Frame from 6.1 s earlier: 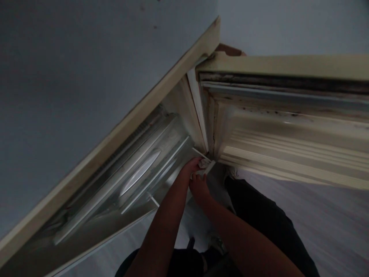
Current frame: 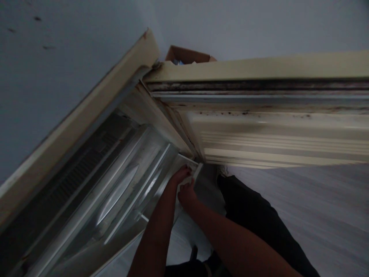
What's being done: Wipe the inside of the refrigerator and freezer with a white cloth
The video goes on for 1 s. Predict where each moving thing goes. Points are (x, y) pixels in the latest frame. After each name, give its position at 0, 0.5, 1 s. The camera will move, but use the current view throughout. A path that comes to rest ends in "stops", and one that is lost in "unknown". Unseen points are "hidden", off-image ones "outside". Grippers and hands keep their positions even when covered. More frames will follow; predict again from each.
white cloth: (187, 176) (178, 195) (167, 219)

